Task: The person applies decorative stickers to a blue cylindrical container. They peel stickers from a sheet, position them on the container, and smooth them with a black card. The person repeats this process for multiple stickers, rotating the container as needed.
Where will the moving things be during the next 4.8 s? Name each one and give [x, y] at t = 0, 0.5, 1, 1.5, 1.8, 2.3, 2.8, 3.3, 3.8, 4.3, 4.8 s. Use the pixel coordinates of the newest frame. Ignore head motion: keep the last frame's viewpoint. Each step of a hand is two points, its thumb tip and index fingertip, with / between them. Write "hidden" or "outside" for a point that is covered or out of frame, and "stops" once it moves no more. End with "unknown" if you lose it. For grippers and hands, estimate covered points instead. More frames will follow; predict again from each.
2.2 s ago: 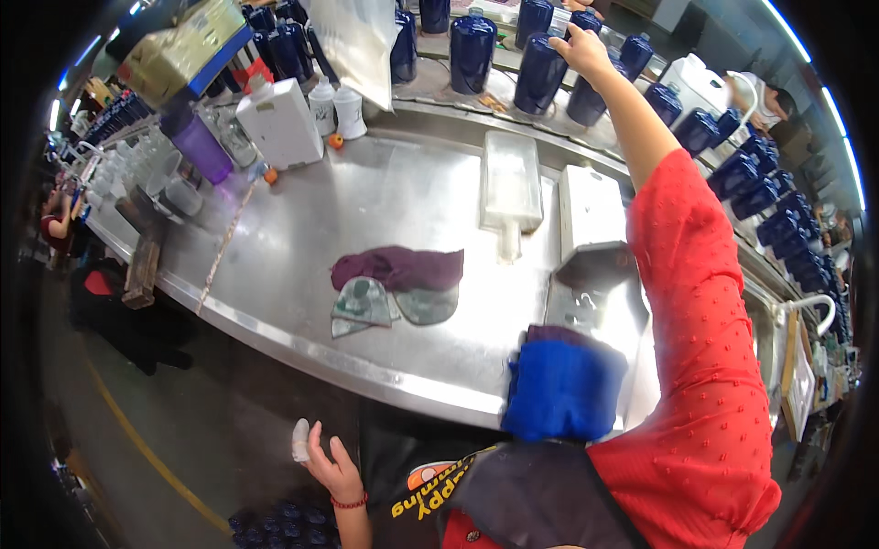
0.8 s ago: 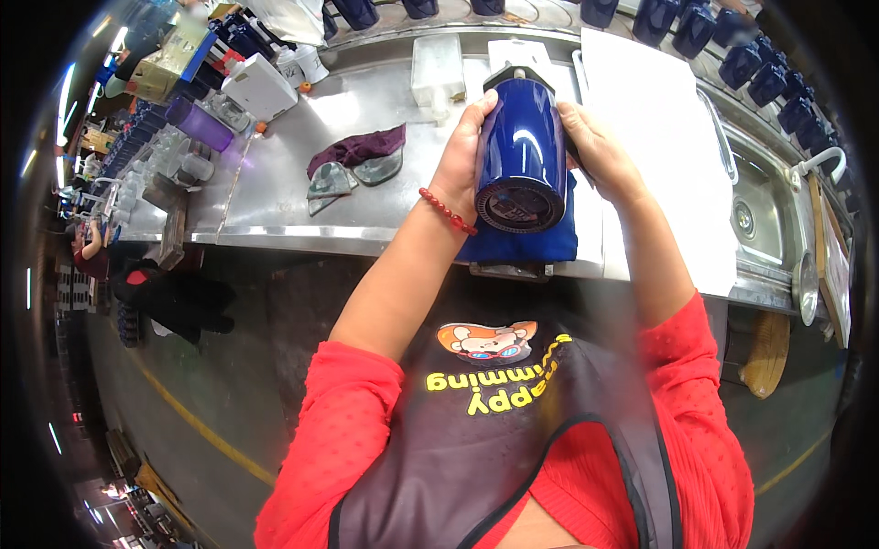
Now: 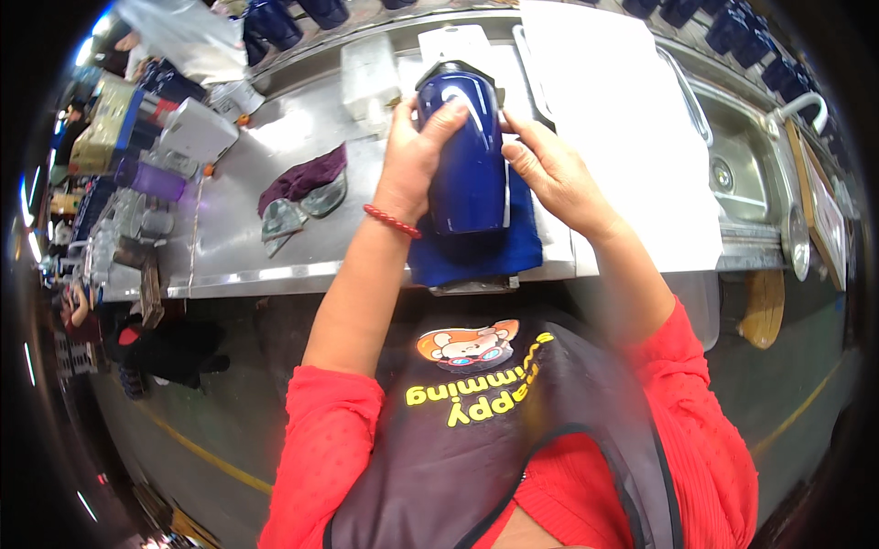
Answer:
white cover sheet: [618, 130] [628, 177] [628, 167] [626, 169] [628, 116] [623, 84] [616, 54] [608, 20] [665, 40] [732, 348] hidden
left hand: [463, 107]/[444, 98] [576, 274]/[578, 248] [572, 266]/[567, 244] [571, 267]/[570, 241] [606, 207]/[606, 188] [591, 83]/[589, 84] [593, 57]/[586, 53] outside [709, 44]/[715, 38] [721, 352]/[747, 339] [596, 261]/[633, 212]
right hand: [506, 151]/[502, 117] [619, 283]/[618, 248] [624, 268]/[632, 249] [626, 262]/[631, 249] [684, 112]/[689, 103] [738, 151]/[741, 129] [710, 162]/[710, 144] [687, 144]/[682, 127] [704, 138]/[717, 107] [723, 354]/[717, 343] [706, 163]/[695, 143]

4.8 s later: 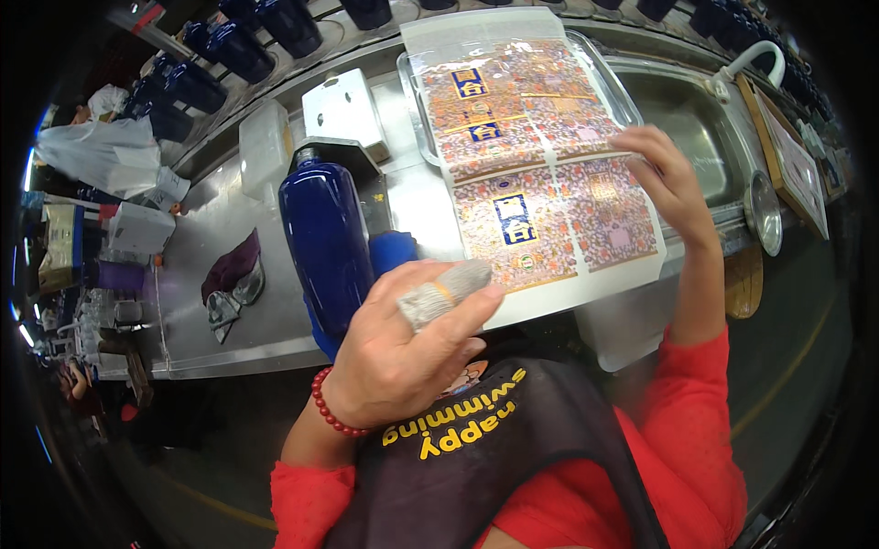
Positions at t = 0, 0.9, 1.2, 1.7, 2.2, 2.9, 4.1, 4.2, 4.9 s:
dark blue bottle: [327, 244] [327, 244] [327, 244] [327, 244] [343, 242] [327, 239] [277, 294] stops
floral sticker with blue and gold label: [470, 84] [461, 52] [458, 48] [445, 17] [478, 54] [391, 128] [261, 366] [264, 362] [309, 312]
left hand: [472, 341]/[497, 290] [294, 306]/[291, 280] [300, 301]/[301, 276] [314, 293]/[305, 265] [374, 329]/[316, 266] [355, 318]/[300, 259] [271, 346]/[262, 302] [270, 343]/[262, 302] [316, 328]/[303, 271]
right hand: [632, 164]/[616, 143] [465, 19]/[469, 13] [463, 19]/[470, 12] outside [491, 22]/[500, 19] [425, 40]/[450, 33] [313, 276]/[315, 269] [316, 277]/[321, 269] [322, 239]/[360, 217]

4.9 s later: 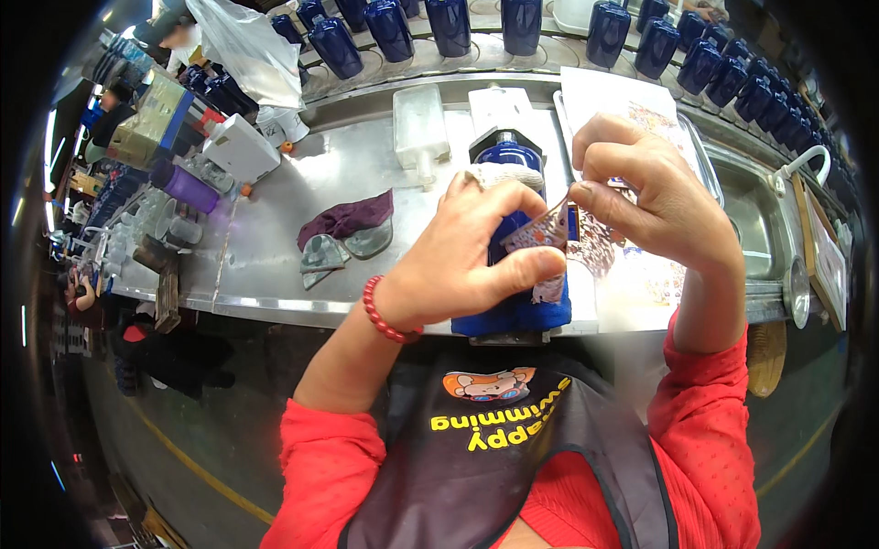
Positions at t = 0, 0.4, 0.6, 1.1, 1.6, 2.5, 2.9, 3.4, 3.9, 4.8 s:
dark blue bottle: [514, 220] [514, 220] [514, 220] [514, 220] [514, 220] [494, 208] [497, 212] [500, 203] [501, 191] [496, 201]
floral sticker with blue and gold label: [570, 240] [561, 275] [536, 253] [513, 222] stops
left hand: [559, 259]/[533, 217] [491, 249]/[480, 251] [485, 200]/[473, 217] [480, 175]/[477, 191] [469, 179]/[459, 155] [499, 264]/[484, 184] [498, 276]/[484, 182] [495, 268]/[478, 175] [499, 258]/[481, 168] [500, 272]/[487, 167]
right hand: [576, 194]/[606, 191] [611, 231]/[644, 220] [557, 176]/[582, 178] [536, 172]/[551, 177] [547, 188]/[550, 149] [533, 278]/[541, 189] [535, 291]/[543, 184] [539, 295]/[546, 178] [534, 277]/[542, 170] [535, 284]/[540, 169]

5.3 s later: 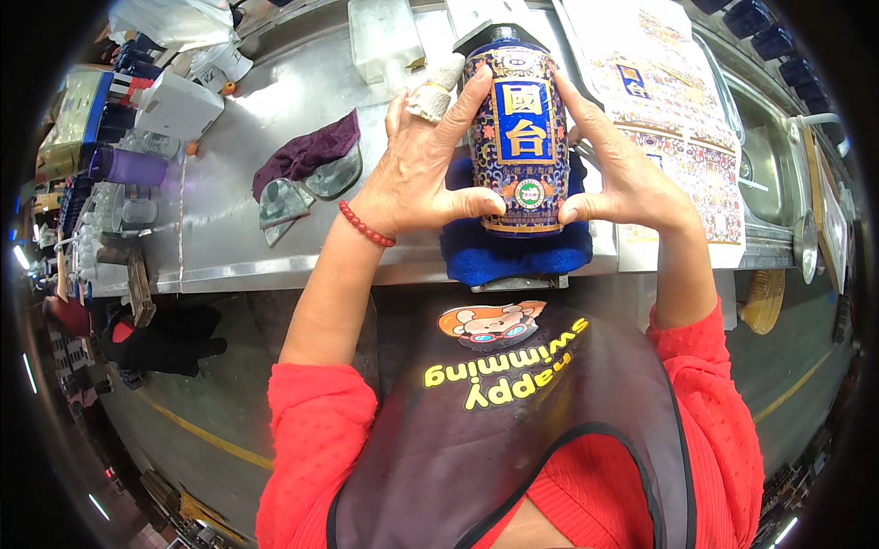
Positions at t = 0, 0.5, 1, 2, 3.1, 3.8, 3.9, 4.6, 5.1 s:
black squeegee card: hidden hidden hidden hidden [538, 108] [586, 59] [540, 136] [503, 85] [611, 152]
left hand: [506, 222]/[492, 76] [503, 226]/[490, 78] [505, 225]/[479, 77] [508, 215]/[467, 70] [494, 197]/[438, 78] [527, 253]/[477, 148] [529, 265]/[471, 147] [463, 154]/[444, 85] [529, 256]/[502, 154]
right hand: [556, 234]/[557, 76] [557, 236]/[559, 78] [558, 237]/[556, 78] [560, 233]/[557, 75] [541, 107]/[540, 86] [560, 113]/[560, 96] [564, 164]/[556, 158] [516, 68]/[524, 59] [604, 161]/[603, 144]

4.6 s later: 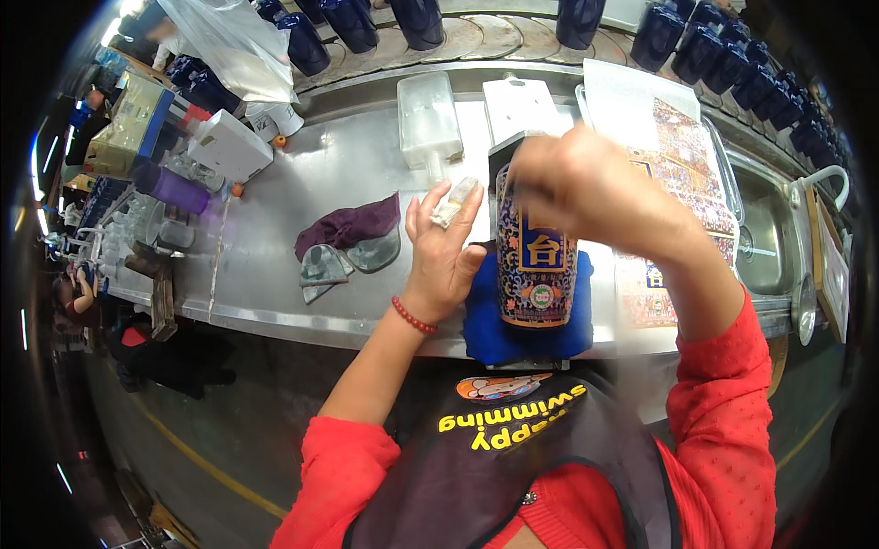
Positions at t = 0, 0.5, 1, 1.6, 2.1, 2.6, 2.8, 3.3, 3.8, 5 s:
dark blue bottle: [536, 247] [533, 240] [529, 235] stops
floral sticker with blue and gold label: [540, 247] [540, 247] [522, 226] [518, 227] [522, 226] [519, 218] [516, 222] [515, 224] [521, 234] [517, 231]
black squeegee card: [529, 196] [613, 255] hidden hidden [566, 246] [617, 207] hidden hidden hidden [626, 264]
left hand: [490, 254]/[479, 186] [538, 341]/[523, 255] [528, 316]/[538, 264] [520, 310]/[551, 283] [535, 324]/[528, 246] [539, 324]/[536, 255] [531, 317]/[560, 283] [532, 313]/[563, 294] [553, 345]/[577, 312] [555, 365]/[580, 336]
right hand: [540, 182]/[548, 174] [606, 263]/[607, 248] [578, 320]/[561, 285] [574, 333]/[549, 305] [581, 238]/[582, 199] [616, 210]/[614, 180] [584, 217]/[566, 172] [586, 224]/[568, 176] [592, 208]/[584, 160] [628, 246]/[634, 226]

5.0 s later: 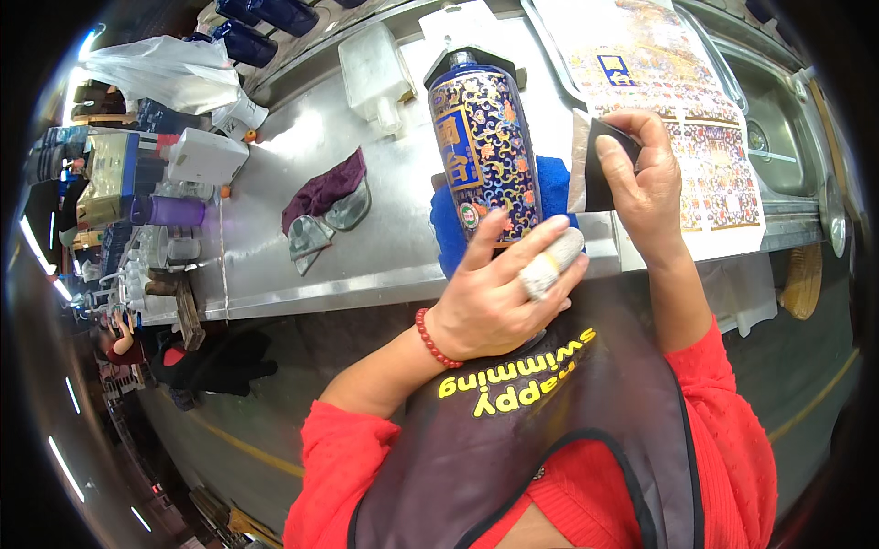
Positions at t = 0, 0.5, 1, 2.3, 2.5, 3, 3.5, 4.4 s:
floral sticker with blue and gold label: [461, 151] [465, 151] [480, 149] [473, 149] [472, 149] [503, 144] stops
black squeegee card: [602, 162] [536, 224] [594, 192] hidden hidden hidden [580, 229] [578, 225]
left hand: [548, 291]/[566, 254] [511, 248]/[449, 164] [522, 252]/[454, 157] [519, 255]/[441, 164] [519, 254]/[437, 162] [521, 258]/[449, 158] [485, 237]/[448, 161] [502, 241]/[449, 162]
right hand: [598, 141]/[601, 117] [540, 199]/[543, 169] [602, 210]/[585, 176] [545, 266]/[539, 204] [544, 266]/[541, 201] [551, 252]/[536, 227] [578, 212]/[578, 200] [572, 204]/[578, 182]

